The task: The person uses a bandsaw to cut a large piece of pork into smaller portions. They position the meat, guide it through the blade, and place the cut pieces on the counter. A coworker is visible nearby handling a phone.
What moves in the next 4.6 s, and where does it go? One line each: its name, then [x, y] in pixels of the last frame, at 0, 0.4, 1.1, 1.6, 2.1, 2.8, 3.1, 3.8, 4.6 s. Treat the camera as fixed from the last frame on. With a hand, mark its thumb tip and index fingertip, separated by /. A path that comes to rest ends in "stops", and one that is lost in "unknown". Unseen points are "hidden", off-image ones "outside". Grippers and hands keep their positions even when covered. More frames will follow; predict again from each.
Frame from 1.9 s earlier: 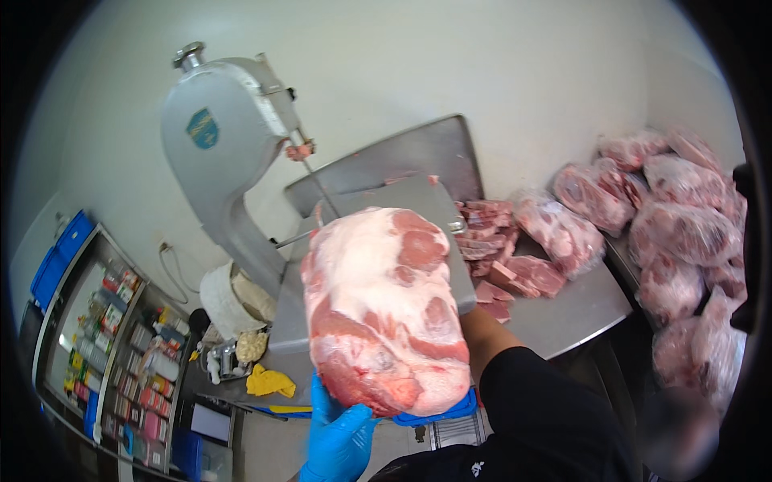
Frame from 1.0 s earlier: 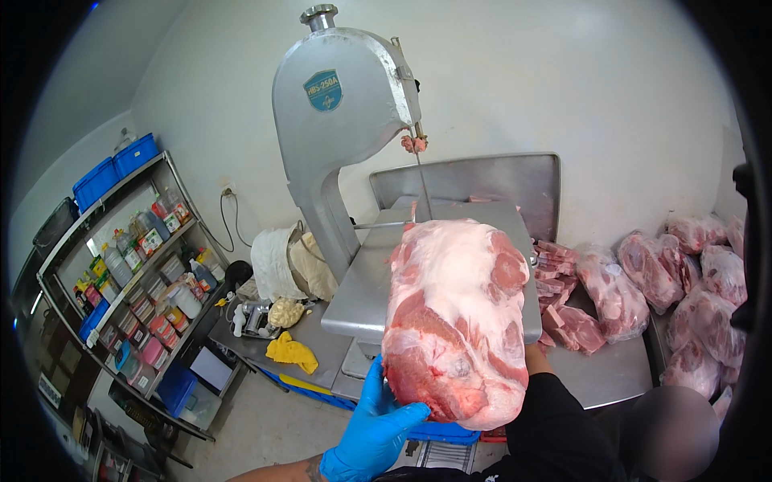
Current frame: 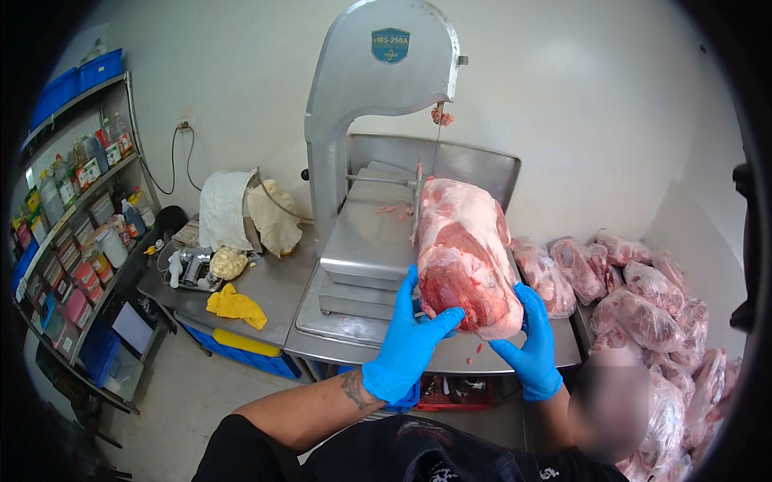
large piece of raw pork: [466, 255] [465, 252] [463, 244] [463, 239] [463, 235] [463, 228] [462, 226] [461, 227] [464, 237]
left hand: [458, 313]/[416, 274] [460, 311]/[418, 265] [351, 236]/[343, 224] [344, 236]/[339, 220] [344, 235]/[339, 219] [343, 235]/[338, 223] [343, 234]/[338, 223] [351, 245]/[345, 224] [437, 285]/[424, 259]
right hand: [490, 341]/[520, 289] [495, 333]/[519, 282] [494, 319]/[514, 269] [494, 311]/[513, 262] [491, 307]/[511, 259] [489, 296]/[510, 252] [490, 293]/[511, 250] [486, 293]/[506, 255] [498, 302]/[514, 270]

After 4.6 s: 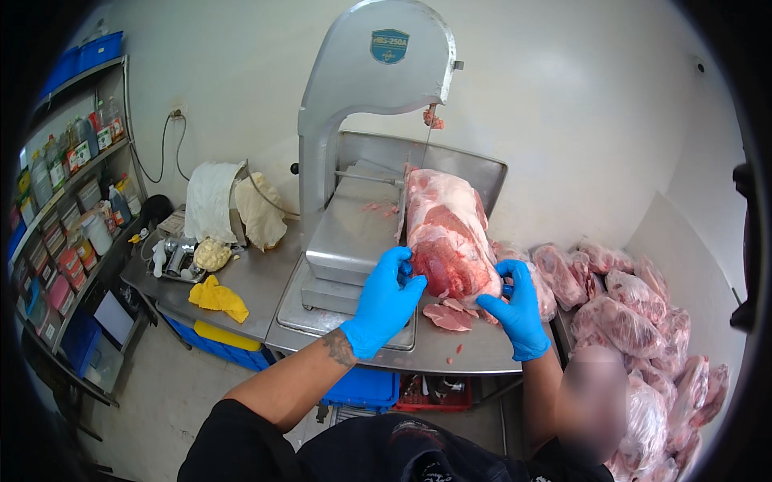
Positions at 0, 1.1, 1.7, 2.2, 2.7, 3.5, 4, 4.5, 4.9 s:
large piece of raw pork: [449, 235] [450, 243] [451, 246] [451, 238] [448, 229] [445, 217] [445, 211] [444, 203] [442, 196]
left hand: [420, 281]/[408, 255] [427, 296]/[409, 262] [429, 300]/[412, 270] [428, 286]/[412, 255] [424, 273]/[411, 247] [334, 228]/[320, 215] [331, 230]/[318, 223] stops
right hand: [480, 300]/[496, 270] [479, 314]/[499, 284] [481, 317]/[503, 289] [481, 302]/[498, 278] [476, 291]/[493, 267] [470, 265]/[487, 250] [469, 256]/[484, 241] [464, 244]/[480, 234] [462, 234]/[478, 225]

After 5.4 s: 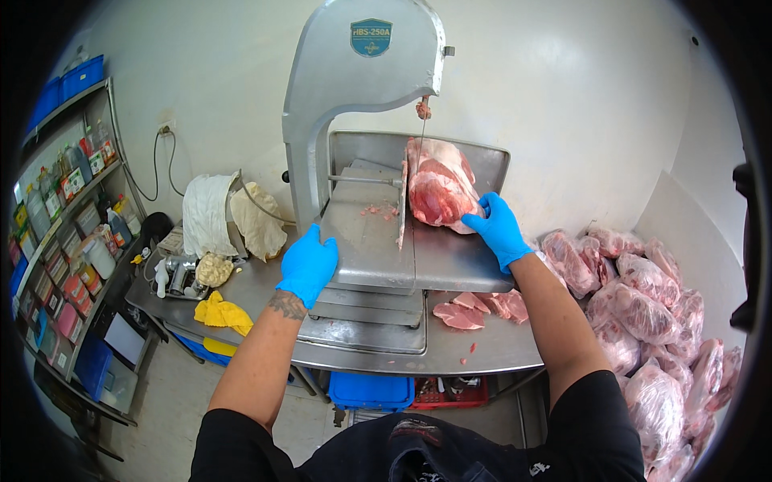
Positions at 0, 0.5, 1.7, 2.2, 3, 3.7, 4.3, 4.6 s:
large piece of raw pork: [443, 184] [443, 179] [445, 178] [451, 178] [458, 182] [482, 233] [470, 234] [470, 228]
right hand: [465, 218]/[480, 207] [466, 208]/[479, 199] [478, 206]/[478, 188] [483, 194]/[483, 185] [464, 189]/[470, 164] [541, 259]/[535, 223] [516, 251]/[517, 205] [513, 245]/[514, 200]

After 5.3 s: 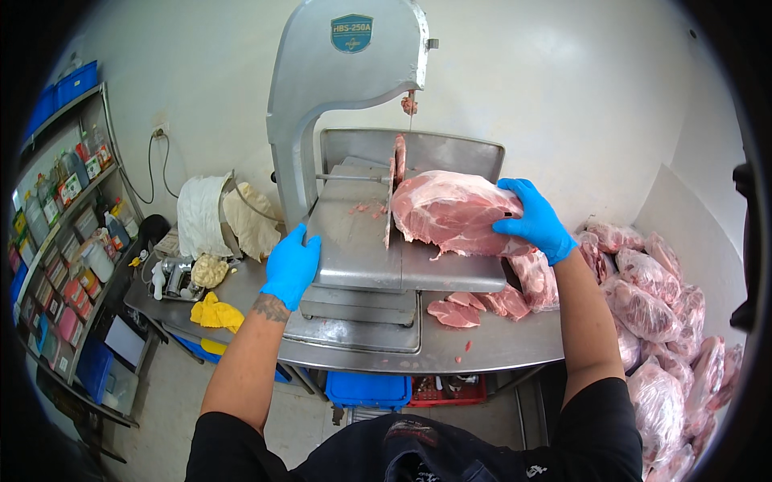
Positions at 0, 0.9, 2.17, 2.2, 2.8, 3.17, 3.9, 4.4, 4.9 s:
large piece of raw pork: [457, 214] [452, 197] [465, 203] [467, 204] [475, 224] [466, 224] [456, 216] [452, 206] [452, 193]
right hand: [497, 227]/[500, 185] [486, 207]/[494, 172] [498, 218]/[497, 182] [501, 220]/[499, 184] [530, 246]/[515, 202] [519, 244]/[507, 200] [497, 228]/[493, 190] [486, 212]/[485, 179] [478, 196]/[479, 166]

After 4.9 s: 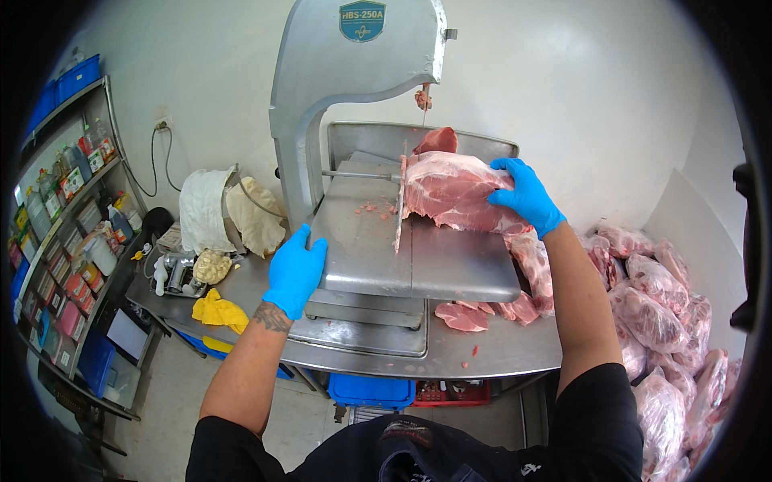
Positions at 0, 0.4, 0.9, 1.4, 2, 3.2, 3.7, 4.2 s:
large piece of raw pork: [464, 193] [462, 181] [467, 184] [479, 212] [466, 232] [456, 199] [455, 188] [459, 178]
right hand: [492, 197]/[494, 166] [485, 184]/[488, 157] [498, 193]/[495, 162] [525, 229]/[520, 189] [512, 252]/[508, 206] [489, 210]/[488, 174] [482, 196]/[483, 163] [474, 183]/[478, 152]

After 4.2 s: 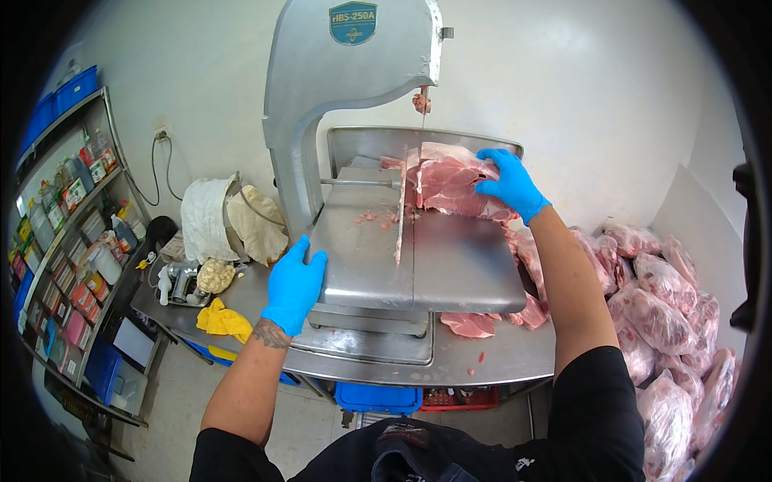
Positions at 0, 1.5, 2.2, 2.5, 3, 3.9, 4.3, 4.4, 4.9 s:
large piece of raw pork: [462, 182] [474, 201] [470, 239] [460, 250] [453, 248] [452, 228] [453, 216] [456, 211] [462, 203]
right hand: [478, 187]/[481, 154] [494, 215]/[498, 177] [488, 268]/[499, 210] [469, 298]/[482, 225] [445, 298]/[461, 224] [462, 250]/[477, 213] [460, 232]/[475, 200] [459, 226]/[474, 195] [477, 231]/[493, 206]

